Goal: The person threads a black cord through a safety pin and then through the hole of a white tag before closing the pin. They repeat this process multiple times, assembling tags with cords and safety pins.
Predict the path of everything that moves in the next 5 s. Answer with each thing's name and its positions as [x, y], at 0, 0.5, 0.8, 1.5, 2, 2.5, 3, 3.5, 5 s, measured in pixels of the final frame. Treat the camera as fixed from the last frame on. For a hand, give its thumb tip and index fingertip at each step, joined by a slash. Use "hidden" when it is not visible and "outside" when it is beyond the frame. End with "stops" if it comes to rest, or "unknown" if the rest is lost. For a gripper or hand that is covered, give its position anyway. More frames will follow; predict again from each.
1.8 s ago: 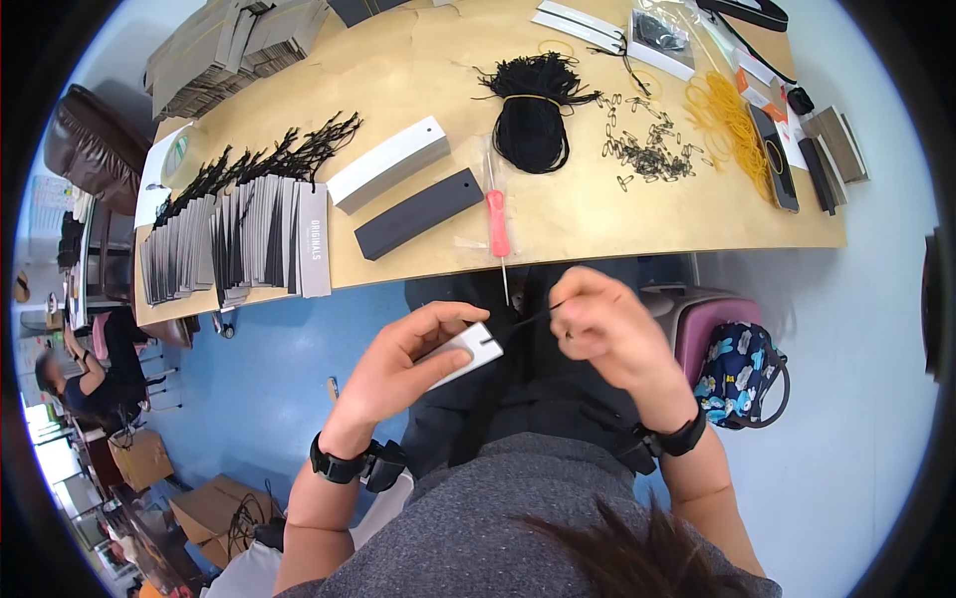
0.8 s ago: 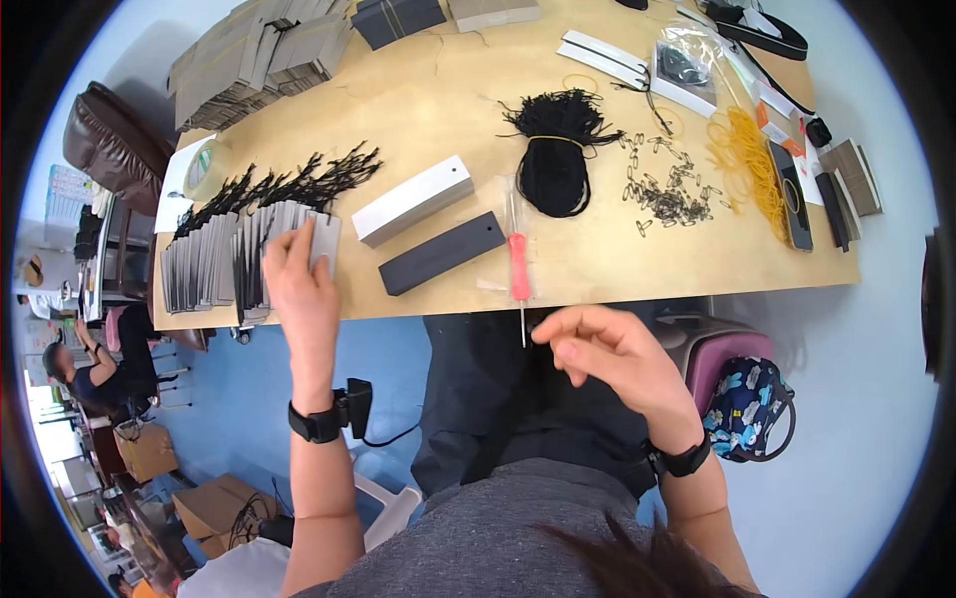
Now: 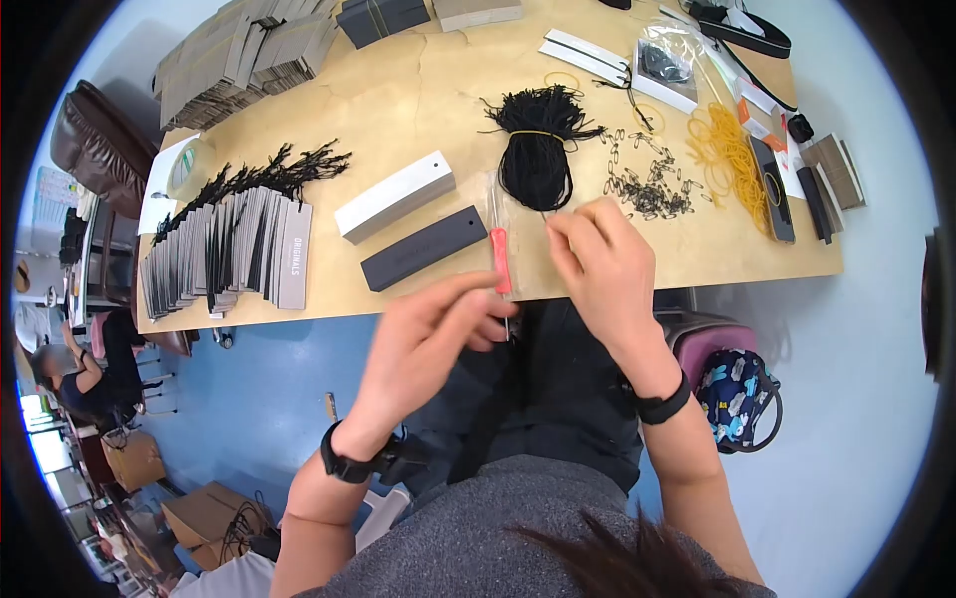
black cord: [542, 215] [527, 315] [531, 304] [530, 317] [544, 330] [528, 312] [532, 310] [531, 307] [540, 310]
small metal safety pin: hidden hidden hidden hidden hidden [624, 217] [537, 294] [532, 302] [538, 320]
left hand: [472, 292]/[486, 272] [526, 261]/[550, 265] [503, 283]/[532, 288] [519, 309]/[537, 307] [530, 335]/[529, 332] [519, 311]/[523, 311] [519, 312]/[523, 307] [516, 311]/[520, 311] [529, 325]/[534, 301]
right hand: [556, 235]/[562, 228] [519, 422]/[510, 411] [556, 329]/[564, 312] [550, 325]/[565, 319] [564, 328]/[575, 318] [630, 226]/[638, 228] [550, 295]/[544, 320] [549, 312]/[550, 287] [552, 331]/[565, 327]

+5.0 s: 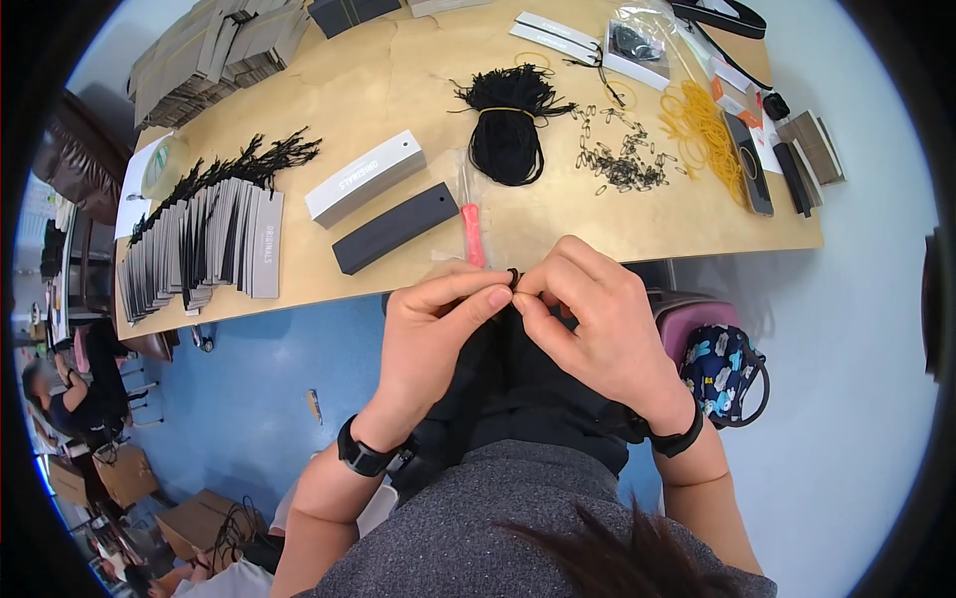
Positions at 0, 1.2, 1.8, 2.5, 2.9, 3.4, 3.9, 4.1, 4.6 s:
black cord: [514, 280] [503, 317] [494, 301] [505, 296] [520, 297] [485, 277] [506, 315] [506, 321] [508, 335]
small metal safety pin: [512, 290] hidden hidden [500, 301] [492, 311] [496, 305] [496, 298] [498, 300] [502, 306]
white paper tag: [363, 172] [363, 172] [363, 172] [363, 172] [363, 172] [363, 172] [376, 163] [403, 214] [397, 208]
left hand: [504, 296]/[508, 272] [487, 307]/[502, 302] [481, 299]/[480, 293] [490, 305]/[502, 288] [467, 312]/[473, 304] [450, 250]/[450, 225] [386, 173]/[370, 141] [418, 222]/[408, 189] [413, 213]/[406, 182]
right hand: [527, 300]/[541, 295] [521, 313]/[517, 300] [512, 306]/[506, 291] [526, 299]/[534, 290] [570, 299]/[578, 285] [513, 299]/[518, 302] [529, 324]/[534, 321] unknown

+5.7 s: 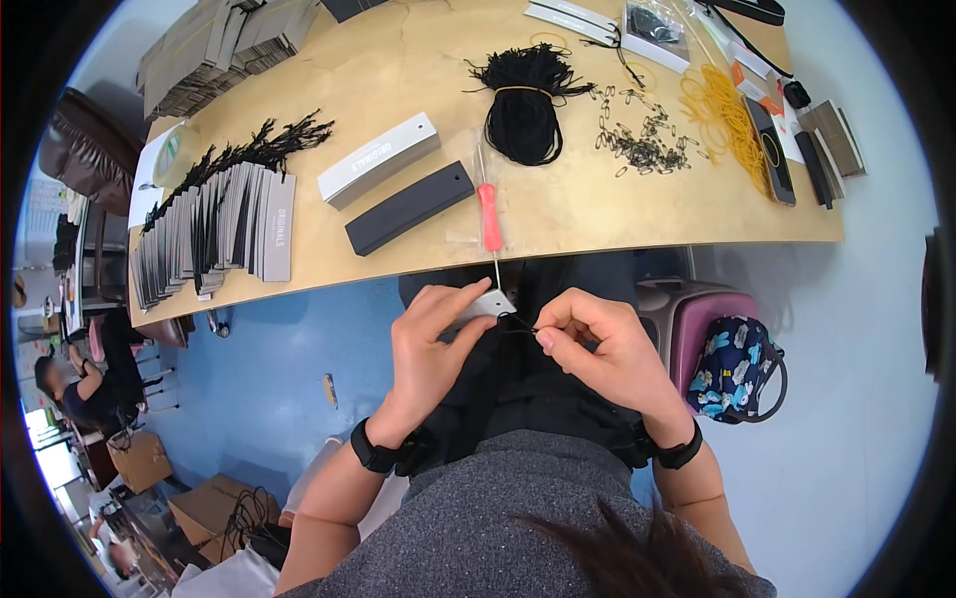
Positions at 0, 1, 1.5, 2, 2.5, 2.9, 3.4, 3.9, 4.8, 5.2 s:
black cord: [521, 326] [518, 293] [501, 320] [493, 337] [491, 336] [487, 336] [474, 312] [479, 349] [540, 292] [260, 117]
white paper tag: [468, 312] [471, 299] [467, 342] [455, 346] [447, 338] [444, 335] [431, 327] [418, 331] [447, 359] [254, 181]
left hand: [486, 322]/[484, 281] [491, 308]/[499, 293] [481, 348]/[498, 332] [463, 357]/[477, 335] [461, 339]/[473, 324] [458, 335]/[470, 318] [443, 326]/[454, 308] [429, 333]/[439, 316] [446, 368]/[470, 323] [249, 170]/[246, 128]
right hand: [543, 337]/[546, 333] [539, 298]/[544, 290] [522, 357]/[521, 342] [514, 340]/[508, 311] [513, 354]/[517, 347] [491, 353]/[492, 340] [505, 325]/[495, 295] [503, 357]/[510, 391] [598, 239]/[599, 256] [519, 301]/[483, 292]

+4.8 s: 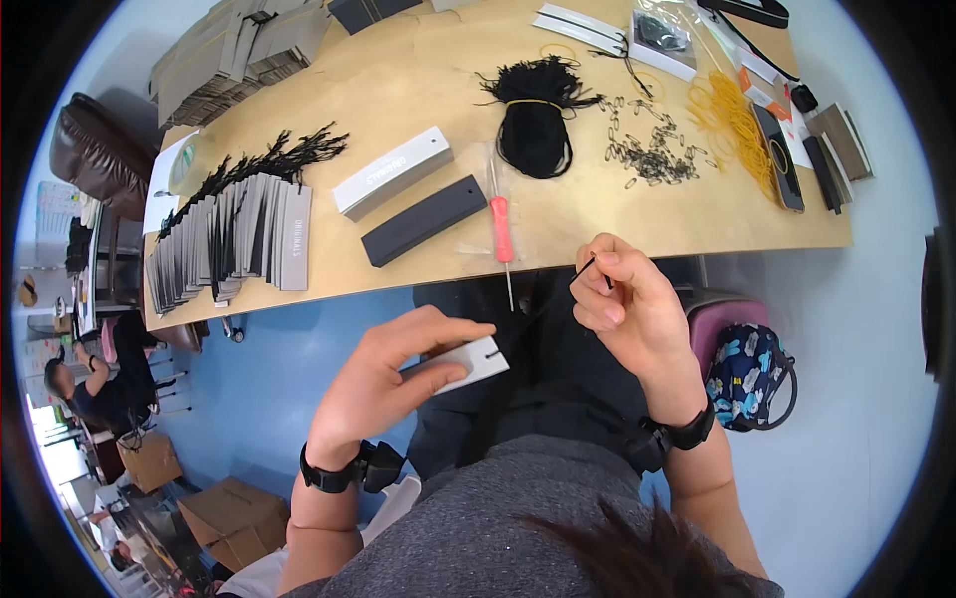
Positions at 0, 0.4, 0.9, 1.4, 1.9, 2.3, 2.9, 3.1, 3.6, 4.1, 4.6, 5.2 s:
black cord: [550, 303] [276, 131] [305, 170] [305, 170] hidden hidden hidden hidden hidden hidden hidden hidden
white paper tag: [460, 368] [272, 193] [300, 227] [301, 239] stops
black cord: hidden hidden [532, 170] [536, 253] [523, 259] [502, 270] [539, 298] [542, 304] [529, 293] [534, 273] [531, 279] [521, 285]
small metal safety pin: hidden hidden hidden hidden hidden hidden hidden hidden [626, 186] [542, 263] [532, 284] [517, 304]
left hand: [459, 377]/[483, 333] [267, 182]/[262, 141] [296, 230]/[280, 183] [509, 223]/[549, 243] [510, 263]/[539, 276] [495, 270]/[527, 279] [534, 305]/[543, 312] [530, 309]/[532, 302] [514, 283]/[525, 283] [515, 277]/[526, 272] [520, 291]/[529, 287] [501, 298]/[512, 284]
right hand: [606, 252]/[607, 268] [530, 313]/[495, 303] [544, 177]/[547, 174] [535, 345]/[533, 326] [572, 278]/[576, 263] [565, 329]/[566, 318] [556, 300]/[567, 285] [554, 318]/[562, 294] [637, 189]/[641, 181] [553, 256]/[545, 277] [541, 278]/[537, 290] [550, 275]/[562, 267]

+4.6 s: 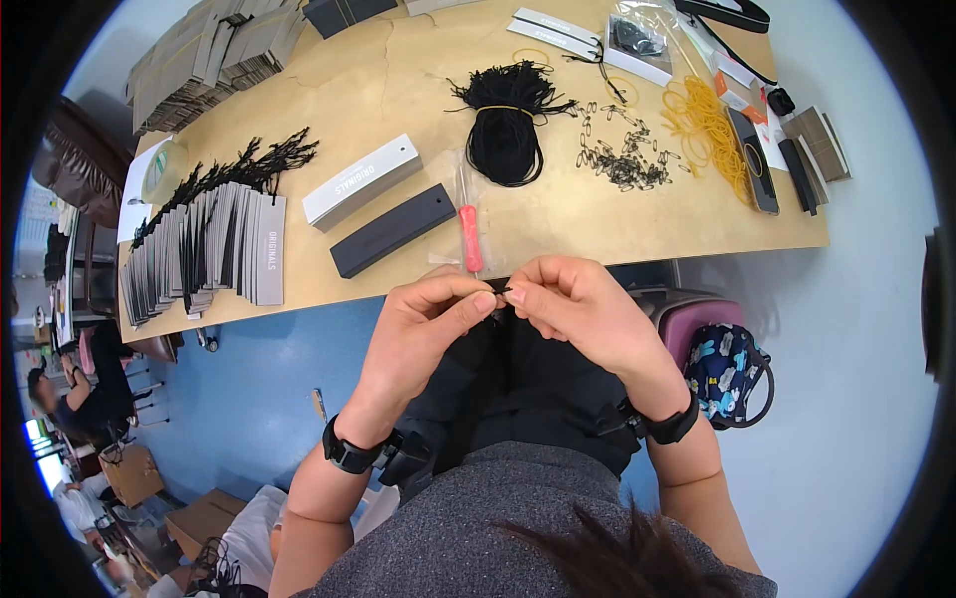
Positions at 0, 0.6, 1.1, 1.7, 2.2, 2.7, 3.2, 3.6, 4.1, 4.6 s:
black cord: [500, 290] [491, 296] [493, 313] [493, 327] [488, 317] [486, 309] [509, 321] [517, 316] [501, 280] [514, 311]
small metal safety pin: [502, 295] [487, 315] hidden hidden hidden hidden [496, 325] [497, 320] [491, 303] [499, 302]
white paper tag: [360, 178] [360, 178] [360, 178] [360, 178] [360, 178] [360, 178] [360, 178] [360, 178] [371, 167] [401, 214]
left hand: [489, 302]/[499, 298] [470, 310]/[482, 295] [475, 314]/[484, 298] [477, 318]/[488, 312] [477, 319]/[478, 314] [474, 316]/[476, 311] [482, 326]/[494, 316] [474, 330]/[483, 316] [393, 166]/[385, 135] [420, 218]/[409, 183]
right hand: [510, 289]/[507, 300] [520, 286]/[532, 278] [504, 319]/[513, 306] [506, 326]/[503, 307] [504, 328]/[508, 317] [503, 319]/[510, 307] [534, 321]/[541, 318] [577, 309]/[570, 256] [524, 301]/[526, 306] [535, 323]/[538, 324]

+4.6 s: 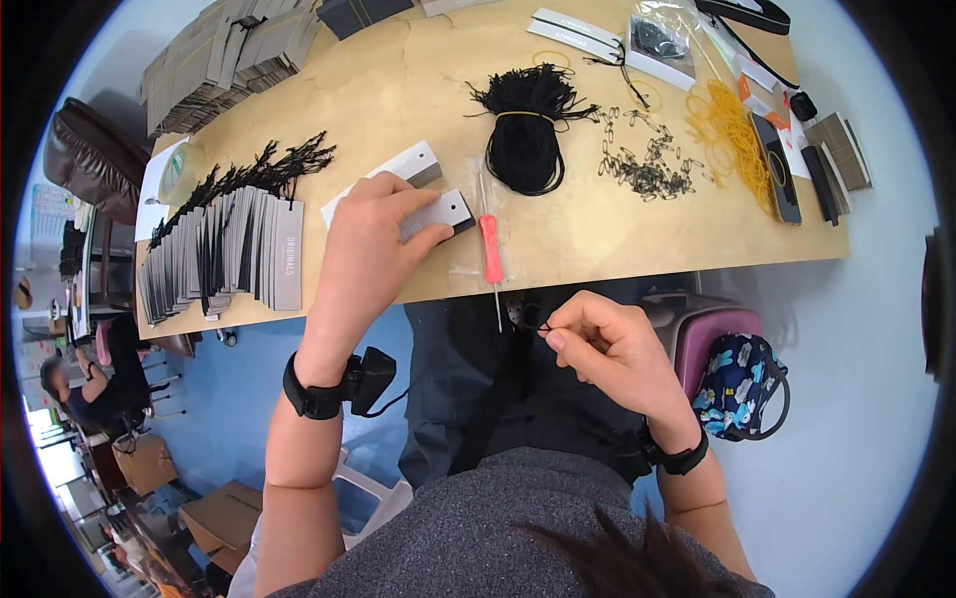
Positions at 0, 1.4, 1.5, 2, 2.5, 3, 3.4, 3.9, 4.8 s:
black cord: [532, 324] [519, 344] [519, 344] [500, 334] [504, 349] [494, 368] [489, 372] [494, 367] [292, 181]
white paper tag: [420, 223] [466, 340] [461, 341] [471, 332] [476, 367] [461, 375] [444, 374] [447, 369] [289, 248]
left hand: [438, 228]/[427, 191] [493, 354]/[493, 316] [486, 354]/[482, 315] [491, 339]/[489, 307] [490, 370]/[502, 354] [468, 379]/[482, 365] [456, 379]/[466, 361] [466, 376]/[475, 354] [284, 230]/[272, 196]
right hand: [553, 338]/[556, 338] [540, 361]/[544, 361] [539, 360]/[544, 361] [522, 344]/[528, 337] [510, 378]/[514, 385] [506, 343]/[506, 351] [513, 368]/[527, 390] [501, 374]/[507, 374] [548, 297]/[539, 277]

